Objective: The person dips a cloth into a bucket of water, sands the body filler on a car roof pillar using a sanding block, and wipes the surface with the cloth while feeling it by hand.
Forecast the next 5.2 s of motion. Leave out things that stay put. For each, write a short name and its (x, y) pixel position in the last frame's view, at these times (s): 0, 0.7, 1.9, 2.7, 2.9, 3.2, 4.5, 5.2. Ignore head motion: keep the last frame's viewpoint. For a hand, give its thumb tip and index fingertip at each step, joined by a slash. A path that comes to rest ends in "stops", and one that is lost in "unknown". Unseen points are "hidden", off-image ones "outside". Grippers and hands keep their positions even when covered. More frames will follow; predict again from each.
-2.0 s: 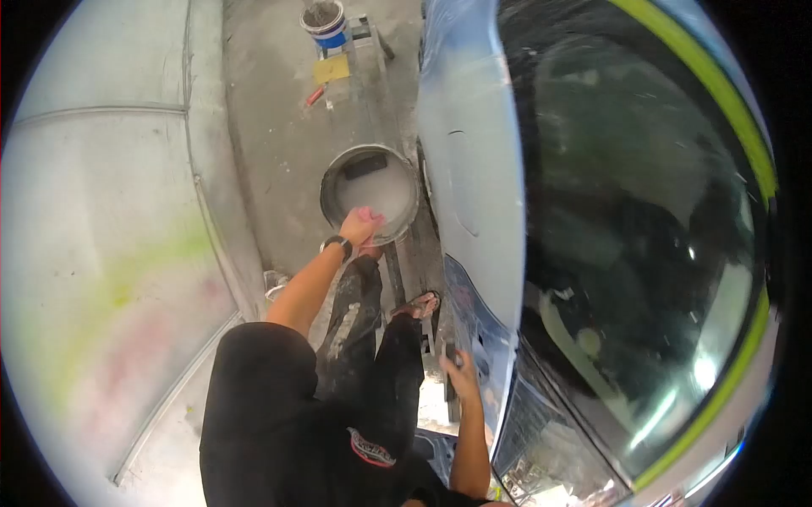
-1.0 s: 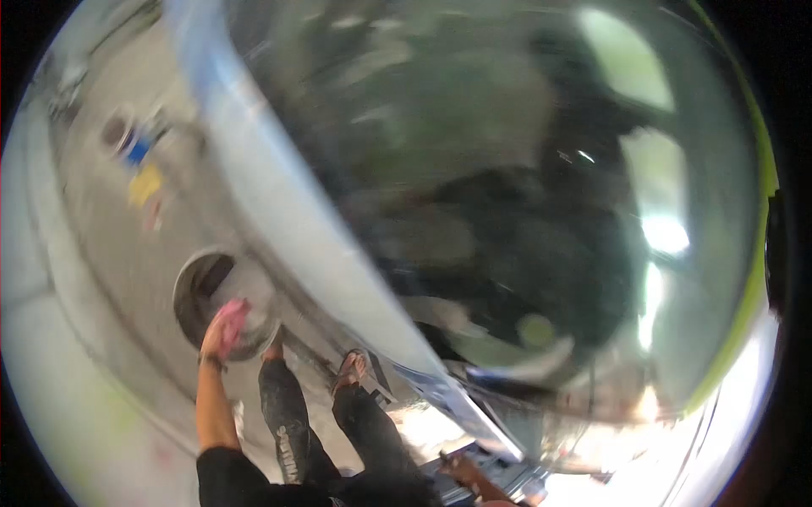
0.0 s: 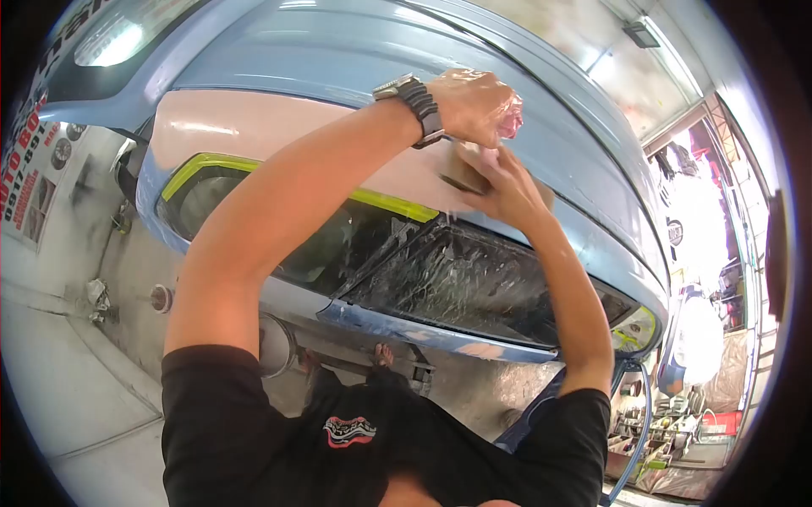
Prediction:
pink cloth: (510, 122) (277, 87) (270, 89) (267, 86) (270, 87) (264, 85) (237, 85) (236, 84)
sanding block with brown sandpaper: (495, 181) (417, 142) (451, 150) (352, 116) (418, 134) (342, 112) (447, 155) (373, 130)
left hand: (492, 136)/(496, 124) (285, 85)/(276, 74) (271, 82)/(264, 78) (272, 81)/(267, 76) (273, 81)/(267, 76) (269, 80)/(265, 77) (240, 81)/(237, 77) (239, 81)/(238, 75)
right hand: (464, 193)/(464, 148) (370, 159)/(371, 115) (409, 170)/(403, 120) (308, 135)/(300, 93) (385, 160)/(372, 113) (297, 130)/(289, 93) (431, 177)/(419, 128) (354, 150)/(337, 104)

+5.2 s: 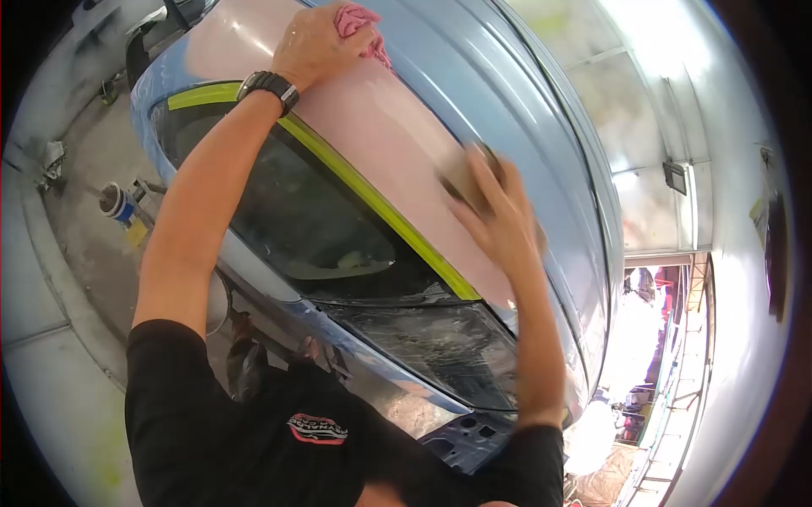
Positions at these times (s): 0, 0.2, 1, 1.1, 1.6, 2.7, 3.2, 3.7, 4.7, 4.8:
sanding block with brown sandpaper: (491, 203) (448, 142) (509, 237) (458, 154) (522, 235) (518, 226) (543, 259) (548, 285) (551, 292) (547, 282)
right hand: (454, 204)/(473, 148) (410, 159)/(424, 99) (470, 243)/(493, 191) (397, 149)/(417, 97) (478, 230)/(504, 187) (465, 219)/(492, 169) (500, 251)/(526, 212) (511, 284)/(540, 244) (516, 290)/(545, 251) (508, 276)/(536, 234)

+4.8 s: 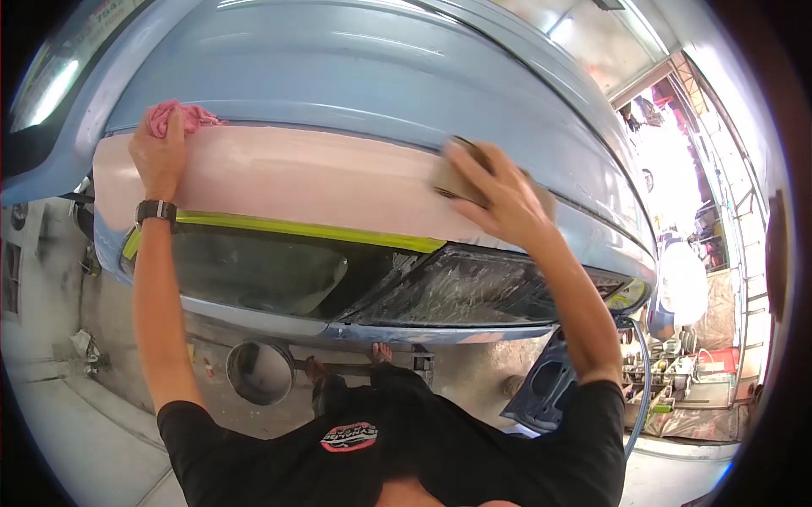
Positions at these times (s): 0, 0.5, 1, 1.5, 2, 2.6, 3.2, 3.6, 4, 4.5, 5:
pink cloth: (179, 118) (177, 118) (177, 118) (179, 117) (180, 116) (179, 116) (180, 115) (179, 116) (181, 114) (180, 123) (415, 168)
sanding block with brown sandpaper: (494, 185) (506, 193) (506, 195) (499, 186) (460, 175) (466, 185) (483, 197) (406, 173) (294, 135) (545, 322) (438, 436)
left hand: (175, 109)/(172, 104) (173, 110)/(168, 104) (172, 109)/(168, 104) (176, 109)/(170, 104) (175, 110)/(170, 106) (175, 108)/(171, 107) (177, 109)/(173, 106) (176, 108)/(171, 107) (179, 107)/(171, 101) (180, 120)/(176, 104) (419, 165)/(428, 150)
right hand: (449, 204)/(443, 147) (462, 214)/(460, 157) (474, 220)/(470, 159) (466, 215)/(463, 157) (422, 198)/(410, 137) (436, 211)/(429, 150) (441, 208)/(432, 151) (360, 199)/(345, 148) (235, 167)/(228, 114) (541, 299)/(566, 279) (431, 432)/(435, 435)

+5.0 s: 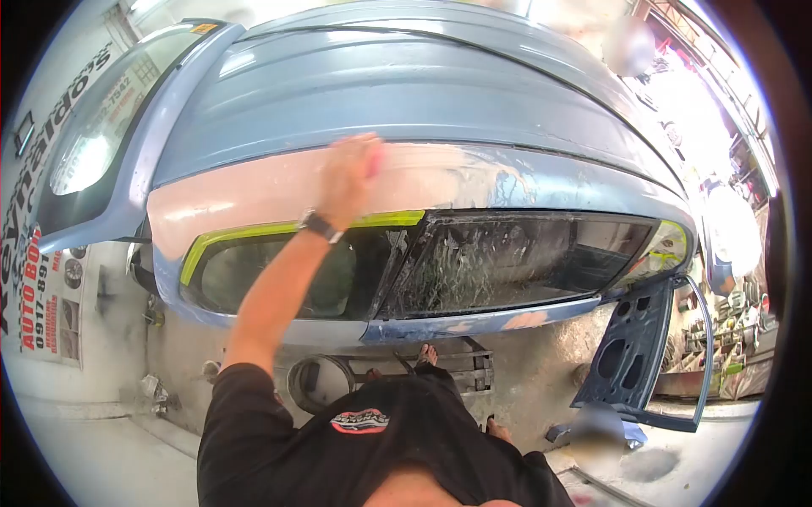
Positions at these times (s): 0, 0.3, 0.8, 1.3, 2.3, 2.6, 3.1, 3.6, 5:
pink cloth: (372, 158) (504, 164) (275, 122) (231, 146) stops
sanding block with brown sandpaper: (491, 427) (513, 385) (511, 399) (495, 412) (466, 431) (468, 430) (472, 432) (525, 382) (581, 153)
left hand: (375, 156)/(378, 142) (510, 170)/(513, 157) (290, 114)/(281, 102) (322, 215)/(337, 157) (341, 207)/(364, 151) (279, 213)/(291, 160) (292, 224)/(290, 166) (495, 225)/(498, 163) (348, 159)/(296, 187)
right hand: (483, 423)/(489, 427) (513, 364)/(512, 367) (506, 382)/(504, 392) (494, 393)/(490, 402) (467, 413)/(465, 421) (467, 412)/(466, 420) (472, 412)/(470, 420) (522, 360)/(523, 356) (555, 142)/(561, 115)

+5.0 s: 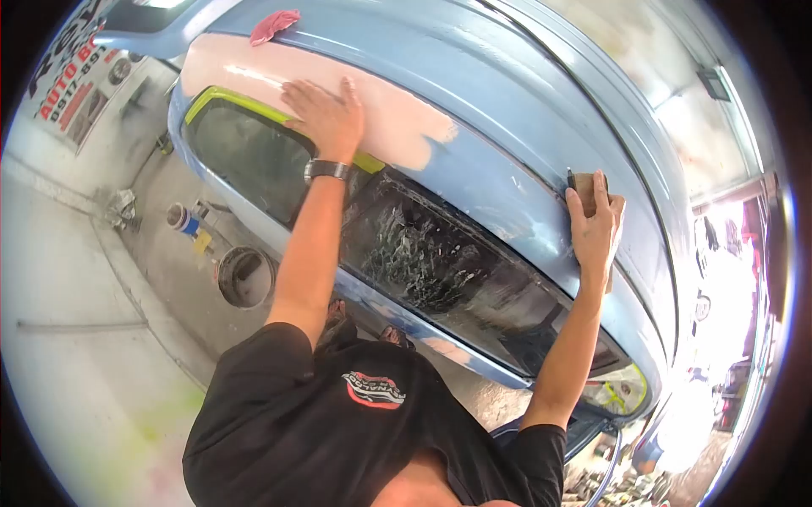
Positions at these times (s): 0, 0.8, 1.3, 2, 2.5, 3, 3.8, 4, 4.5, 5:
sanding block with brown sandpaper: (593, 226) (593, 230) (592, 233) (593, 232) (594, 232) (503, 167) (469, 132) (369, 75) (374, 73) (367, 75)
right hand: (572, 193)/(598, 174) (572, 197)/(599, 174) (573, 199)/(600, 176) (575, 198)/(601, 176) (567, 203)/(595, 172) (464, 179)/(459, 131) (448, 150)/(431, 106) (329, 92)/(319, 64) stops

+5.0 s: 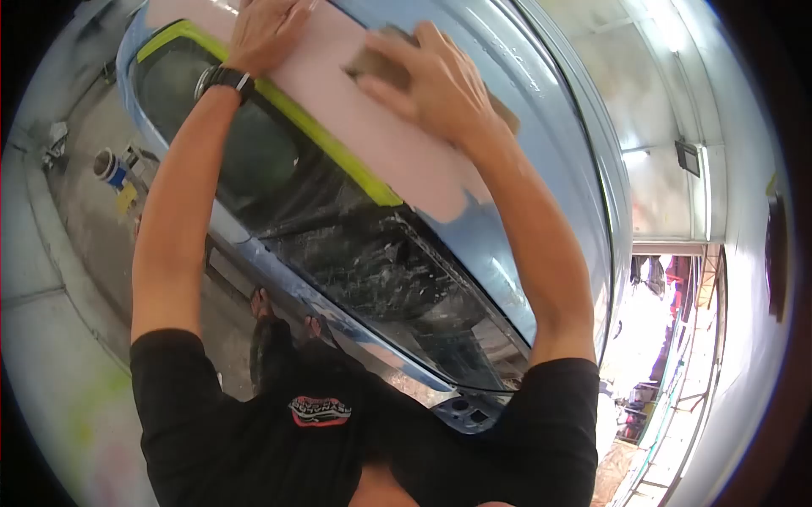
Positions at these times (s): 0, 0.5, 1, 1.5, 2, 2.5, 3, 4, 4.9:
sanding block with brown sandpaper: (433, 87) (432, 86) (440, 96) (454, 108) (485, 146) (492, 152) (507, 177) (445, 374) (541, 224)
left hand: (304, 3)/outside (303, 3)/(305, 4) (303, 3)/(307, 0) (307, 2)/outside outside outside outside (511, 321)/(554, 280) (325, 5)/outside
right hand: (372, 86)/(372, 41) (381, 85)/(382, 41) (386, 97)/(386, 51) (409, 120)/(407, 71) (445, 157)/(446, 103) (447, 162)/(449, 109) (468, 196)/(476, 142) (411, 375)/(430, 343) (495, 221)/(510, 171)

